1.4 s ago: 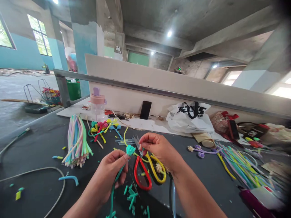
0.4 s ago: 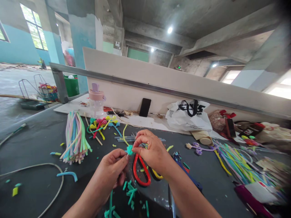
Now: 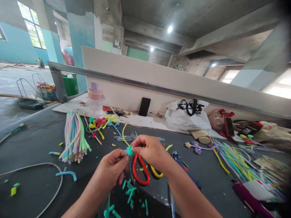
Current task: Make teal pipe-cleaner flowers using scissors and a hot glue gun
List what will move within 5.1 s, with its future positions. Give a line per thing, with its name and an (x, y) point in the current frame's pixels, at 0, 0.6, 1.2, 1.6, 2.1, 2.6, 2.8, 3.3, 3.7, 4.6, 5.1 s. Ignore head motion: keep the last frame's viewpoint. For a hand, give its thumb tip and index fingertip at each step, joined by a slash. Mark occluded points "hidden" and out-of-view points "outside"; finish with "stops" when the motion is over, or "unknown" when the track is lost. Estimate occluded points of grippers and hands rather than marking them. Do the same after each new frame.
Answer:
teal pipe-cleaner flower: (129, 151) (128, 152) (128, 152) (128, 151) (127, 151) (124, 150) (124, 149) (126, 149) (126, 149) (127, 152) (133, 164)
left hand: (131, 155)/(128, 161) (131, 154)/(125, 164) (130, 157)/(125, 166) (129, 156)/(125, 164) (127, 156)/(124, 163) (124, 156)/(121, 165) (123, 156)/(121, 164) (124, 154)/(122, 163) (125, 155)/(122, 164) (123, 159)/(124, 158) (133, 167)/(127, 180)
right hand: (133, 149)/(133, 149) (132, 149)/(132, 151) (133, 151)/(132, 150) (134, 147)/(132, 147) (134, 148)/(129, 148) (129, 152)/(128, 153) (130, 151)/(129, 153) (131, 146)/(130, 146) (132, 151)/(132, 151) (131, 153)/(132, 155) (141, 147)/(138, 149)

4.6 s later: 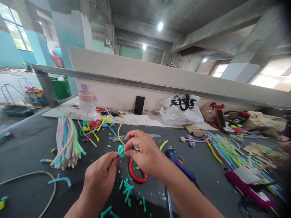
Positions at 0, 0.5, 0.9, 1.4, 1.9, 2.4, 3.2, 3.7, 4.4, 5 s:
teal pipe-cleaner flower: (121, 151) (127, 163) (131, 184) (129, 185) (127, 160) (123, 155) (124, 157) (124, 161) (125, 158) (127, 152)
left hand: (117, 159)/(118, 158) (126, 166)/(121, 179) (129, 184)/(121, 196) (126, 190)/(119, 200) (126, 165)/(120, 175) (123, 162)/(119, 172) (124, 160)/(119, 170) (125, 163)/(123, 169) (125, 161)/(122, 171) (128, 162)/(128, 161)
right hand: (125, 152)/(125, 155) (133, 145)/(130, 148) (133, 168)/(132, 177) (135, 173)/(133, 182) (131, 141)/(119, 140) (126, 155)/(117, 149) (130, 166)/(115, 151) (128, 164)/(118, 159) (126, 163)/(121, 160) (128, 155)/(123, 150)

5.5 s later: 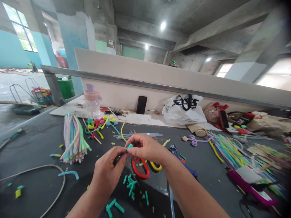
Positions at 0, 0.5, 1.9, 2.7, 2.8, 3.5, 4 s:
teal pipe-cleaner flower: (130, 147) (130, 147) (120, 141) (118, 146) (118, 146) (117, 148) (120, 145)
left hand: (126, 155)/(127, 155) (128, 156)/(128, 157) (119, 153)/(114, 135) (119, 147)/(120, 137) (119, 147)/(120, 137) (120, 149)/(117, 142) (119, 148)/(118, 134)
right hand: (129, 152)/(126, 148) (127, 150)/(126, 147) (120, 147)/(118, 152) (123, 153)/(120, 158) (124, 152)/(121, 158) (119, 151)/(122, 159) (126, 149)/(122, 154)

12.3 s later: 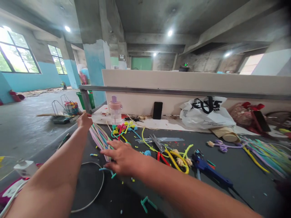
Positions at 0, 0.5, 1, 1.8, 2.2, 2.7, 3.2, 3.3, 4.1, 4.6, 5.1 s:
straight teal pipe cleaner: hidden (94, 124) (122, 130) (182, 143) (182, 145) (187, 147) (149, 141) (146, 138) (151, 129) (180, 152) (185, 158)
right hand: (107, 171)/(103, 153) (96, 177)/(99, 158) (99, 165)/(98, 149) (180, 145)/(176, 154) (178, 148)/(173, 154) (177, 156)/(169, 153) (172, 166)/(170, 164) (171, 163)/(169, 165) (168, 161)/(165, 164) (175, 153)/(170, 148) (179, 152)/(169, 147)

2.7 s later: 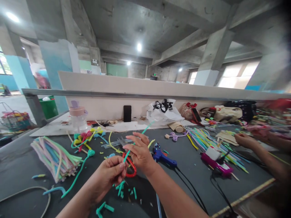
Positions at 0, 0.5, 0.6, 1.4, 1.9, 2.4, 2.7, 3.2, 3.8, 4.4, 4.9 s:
straight teal pipe cleaner: (138, 139) (102, 139) (100, 137) (108, 128) (133, 145) (135, 148) (137, 147) (136, 147) (139, 147) (144, 144) (135, 150)
left hand: (128, 163)/(124, 170) (121, 155)/(116, 163) (121, 155)/(116, 163) (120, 157)/(115, 164) (124, 159)/(123, 167) (122, 158)/(124, 165) (119, 153)/(115, 170) (123, 165)/(120, 172) (114, 152)/(114, 152) (120, 161)/(119, 171) (123, 170)/(118, 175)
right hand: (132, 149)/(124, 147) (121, 157)/(120, 156) (122, 155)/(120, 158) (122, 155)/(121, 158) (131, 147)/(126, 143) (133, 145)/(124, 142) (131, 147)/(123, 143) (127, 151)/(120, 145) (120, 158)/(118, 162) (122, 160)/(125, 161) (123, 158)/(125, 162)

